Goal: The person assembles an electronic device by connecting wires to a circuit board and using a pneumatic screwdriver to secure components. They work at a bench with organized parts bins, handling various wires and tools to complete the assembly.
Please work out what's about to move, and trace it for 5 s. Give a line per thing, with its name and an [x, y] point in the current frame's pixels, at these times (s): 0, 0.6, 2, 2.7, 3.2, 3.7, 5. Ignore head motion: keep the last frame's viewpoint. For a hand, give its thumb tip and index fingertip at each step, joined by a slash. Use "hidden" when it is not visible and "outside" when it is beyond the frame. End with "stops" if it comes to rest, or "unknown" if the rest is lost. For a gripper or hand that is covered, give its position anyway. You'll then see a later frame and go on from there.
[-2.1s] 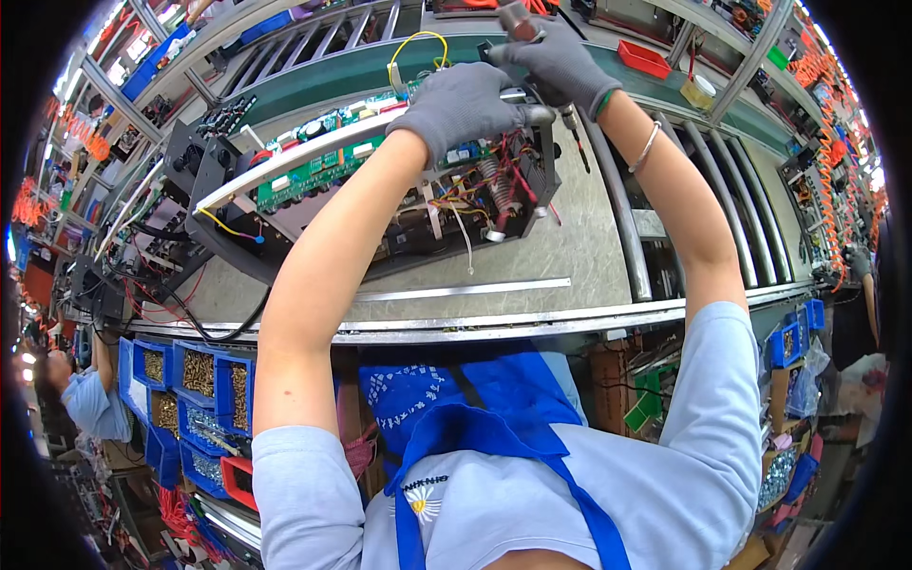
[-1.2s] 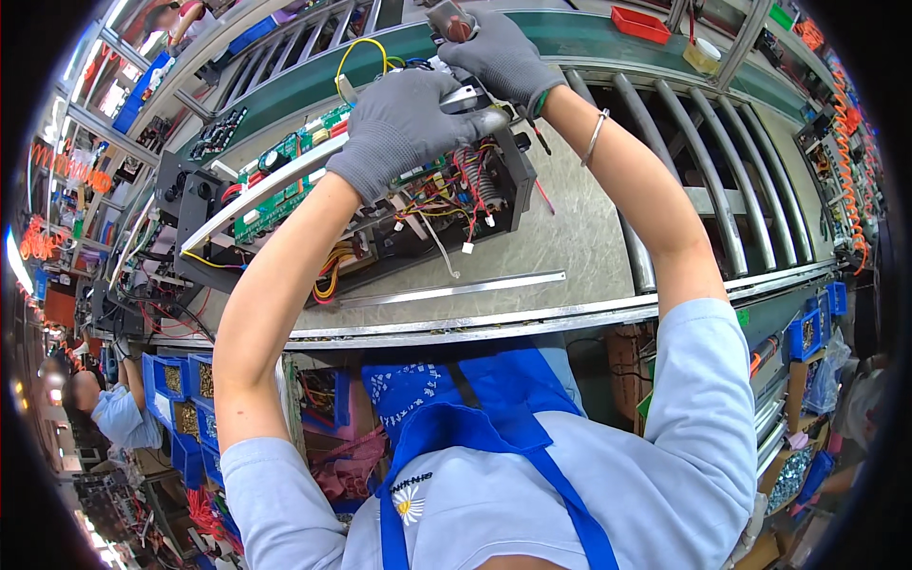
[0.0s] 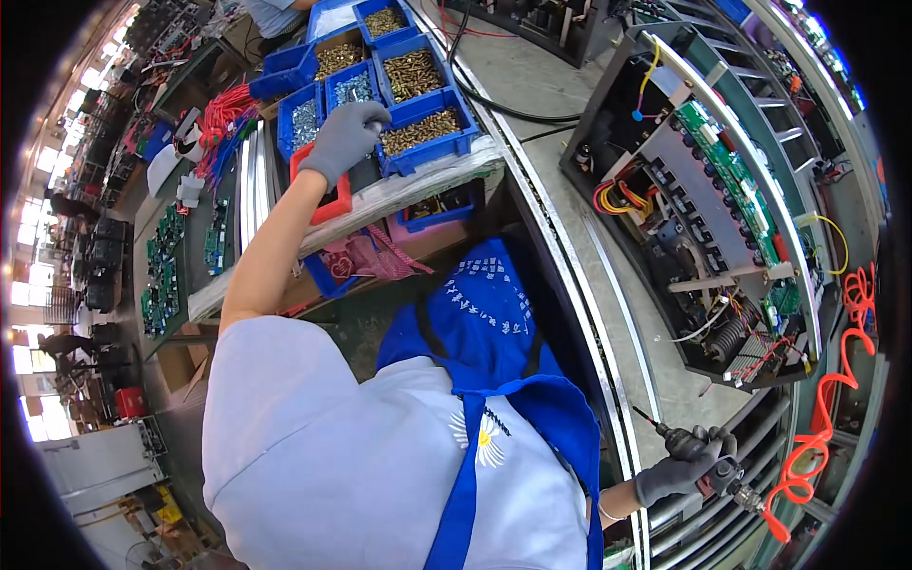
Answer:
pneumatic screwdriver: [705, 462] [702, 463] [748, 545] hidden [860, 421] [842, 359] [633, 540]
small black screw: hidden hidden [724, 338] [825, 395] hidden hidden hidden
left hand: [379, 125]/[386, 122] [325, 180]/[328, 176] [728, 307]/[726, 325] [798, 413]/[820, 350] [792, 377]/[803, 326] [791, 381]/[806, 333] [841, 332]/[862, 287]
right hand: [720, 441]/[726, 434] [714, 440]/[727, 431] [733, 561]/[790, 547] unknown

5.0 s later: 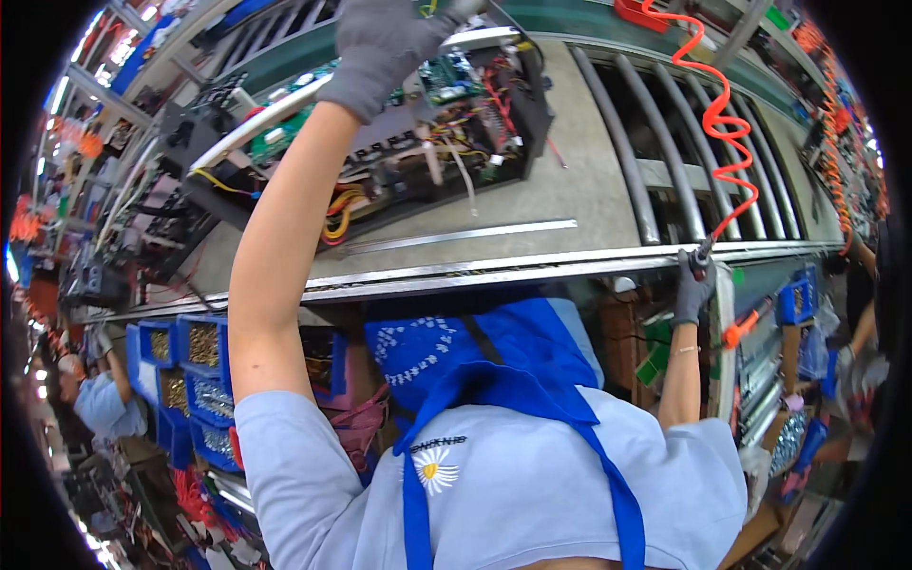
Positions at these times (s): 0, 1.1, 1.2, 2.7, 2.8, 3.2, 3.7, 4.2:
open welding machine chassis with green circuit board: [373, 140] [377, 131] [377, 126] [318, 114] [329, 106] [349, 104] [366, 107] [403, 128]
left hand: [477, 5]/outside [217, 136]/[192, 153] [214, 124]/[192, 142] [249, 157]/[227, 156] [248, 183]/[227, 182] [384, 218]/[327, 231] [311, 211]/[291, 205] [302, 204]/[292, 194]
right hand: [680, 253]/[696, 250] outside/[472, 8] outside/[475, 9] [293, 158]/[316, 107] [295, 164]/[307, 102] [459, 9]/outside [499, 39]/[511, 37] [541, 88]/[560, 89]

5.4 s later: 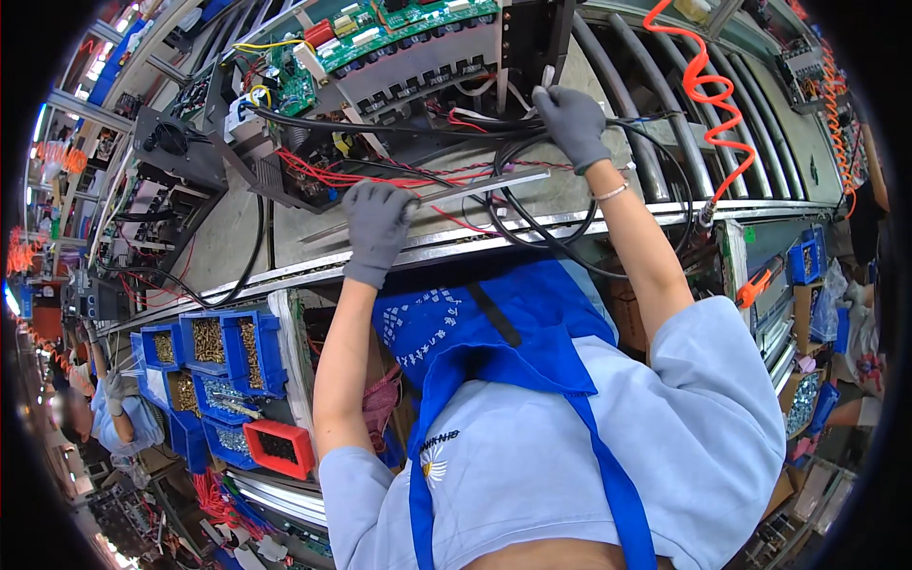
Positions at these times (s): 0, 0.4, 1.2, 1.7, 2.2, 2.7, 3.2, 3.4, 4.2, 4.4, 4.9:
white-sleeved cable with red leads: [544, 85] [532, 182] [436, 220] [377, 204] [422, 132] [403, 92] [395, 97] [385, 95] [382, 93] [389, 101] [397, 108]
left hand: [414, 207]/[410, 200] [491, 182]/[450, 137] [318, 378]/[308, 340] [307, 225]/[297, 209] [304, 143]/[317, 131] [305, 120]/[322, 128] [297, 131]/[308, 133] [298, 128]/[307, 132] [297, 133]/[307, 133] [298, 132]/[308, 133] [306, 133]/[309, 137]
right hand: [535, 90]/[550, 104] [562, 112]/[552, 138] [401, 250]/[359, 185] [339, 229]/[332, 214] [318, 112]/[308, 102] [285, 83]/[283, 84] [275, 92]/[277, 85] [273, 92]/[274, 87] [277, 87]/[277, 91] [293, 91]/[282, 97] [289, 93]/[285, 93]

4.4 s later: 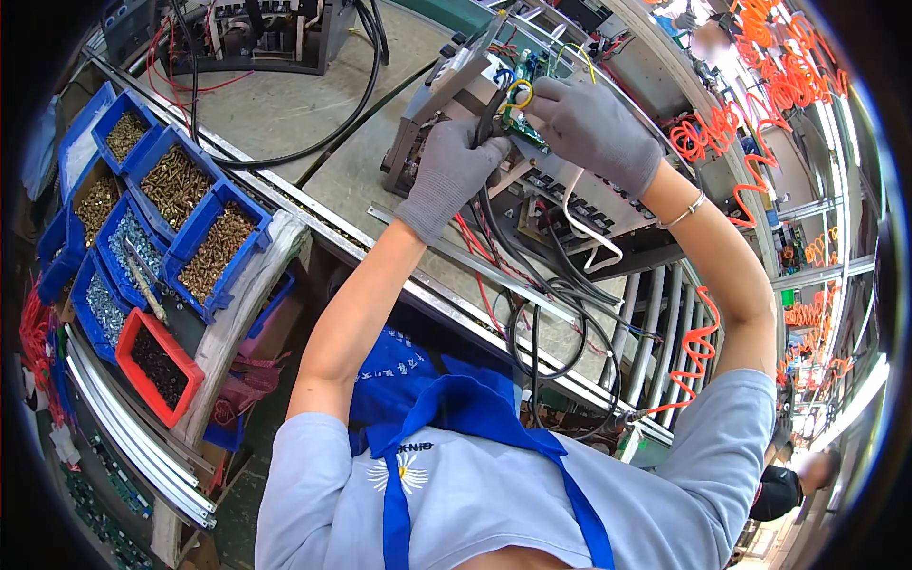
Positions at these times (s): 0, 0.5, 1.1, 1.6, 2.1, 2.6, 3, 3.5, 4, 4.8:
white-sleeved cable with red leads: [567, 202] [562, 210] [539, 246] [558, 199] [555, 235] [555, 235] [555, 235] [555, 235] [548, 231] [543, 228]
twisted red and black wire: hidden hidden hidden hidden [570, 316] [514, 274] [546, 285] [504, 296] [672, 365] [449, 249]
left hand: [506, 144]/[505, 151] [504, 149]/[492, 150] [545, 130]/[560, 128] [543, 104]/[555, 93] [482, 245]/[493, 236] [477, 230]/[475, 222] [514, 263]/[517, 254] [422, 264]/[438, 253] [486, 369]/[525, 327] [463, 180]/[457, 172]
right hand: [542, 119]/[527, 108] [535, 114]/[530, 108] [554, 196]/[536, 187] [555, 213]/[554, 208] [574, 316]/[590, 302] [529, 331]/[537, 313] [516, 329]/[534, 306] [517, 329]/[531, 306] [565, 245]/[573, 224] [501, 182]/[496, 175]

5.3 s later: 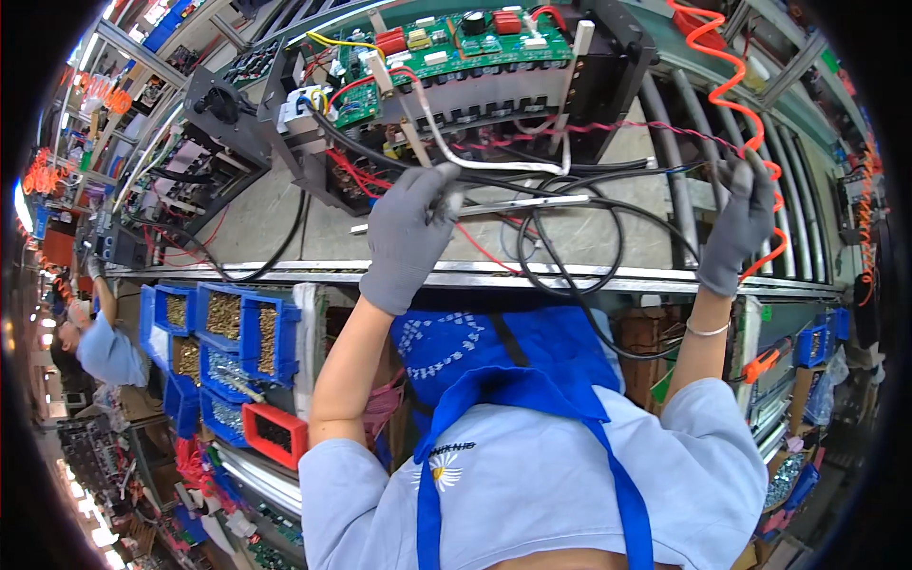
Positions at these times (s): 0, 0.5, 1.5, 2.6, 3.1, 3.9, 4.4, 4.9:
white-sleeved cable with red leads: [467, 164] [467, 164] [467, 164] [467, 164] [467, 164] [467, 164] [508, 113] [466, 163]
twisted red and black wire: [613, 125] [633, 166] [539, 77] [566, 87] [571, 99] [552, 113] stops
black-sleeved cable with white connector: [584, 168] [584, 168] [584, 168] [584, 168] [584, 168] [587, 169] [589, 185] [509, 220]
left hand: [455, 195]/[456, 167] [587, 52]/[587, 61] [444, 32]/[420, 7] [435, 50]/[422, 47] [436, 50]/[423, 46] [512, 120]/[514, 94] [513, 124]/[511, 110] [574, 255]/[572, 210]
right hand: [735, 165]/[739, 147] [598, 80]/[581, 18] [534, 2]/outside [548, 19]/[571, 28] [554, 22]/[567, 19] [622, 172]/[616, 158] [658, 217]/[658, 200] [596, 245]/[589, 220]

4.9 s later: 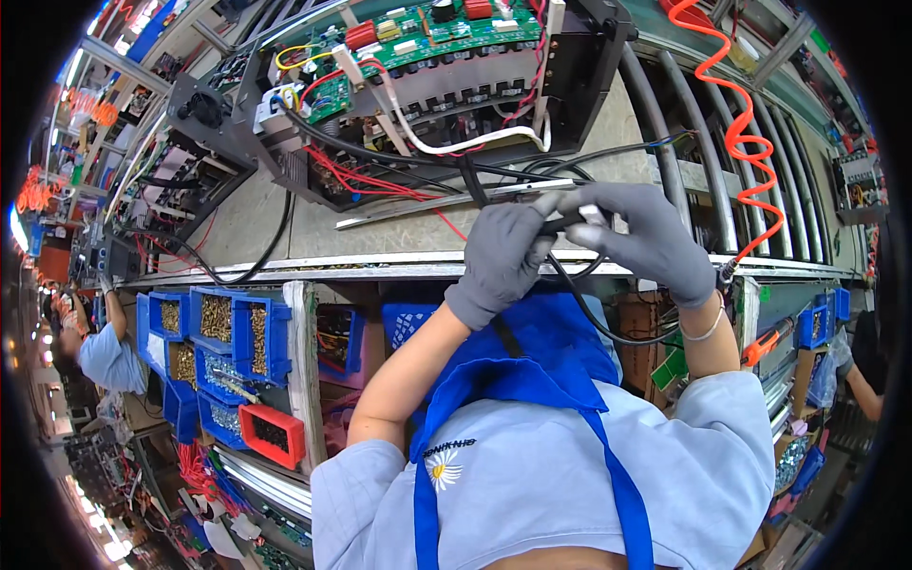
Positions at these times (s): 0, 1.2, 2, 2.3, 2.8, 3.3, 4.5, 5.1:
white-sleeved cable with red leads: [442, 150] [450, 123] [437, 145] [437, 145] [437, 145] [437, 145] [437, 145] [445, 148]
black-sleeved cable with white connector: [492, 207] [471, 179] [434, 71] [416, 56] [475, 54] [476, 59] [467, 60] [442, 80]
left hand: [561, 240]/[556, 193] [456, 169]/[471, 166] outside outside [362, 54]/[353, 35] [333, 74]/[346, 62] [345, 76]/[352, 59] [350, 133]/[351, 116]
right hand: [581, 227]/[574, 202] [507, 105]/[501, 104] [389, 9]/[376, 12] [403, 57]/[413, 33] [368, 6]/[379, 3] [382, 32]/[388, 27] [378, 44]/[384, 30] [514, 157]/[502, 142]

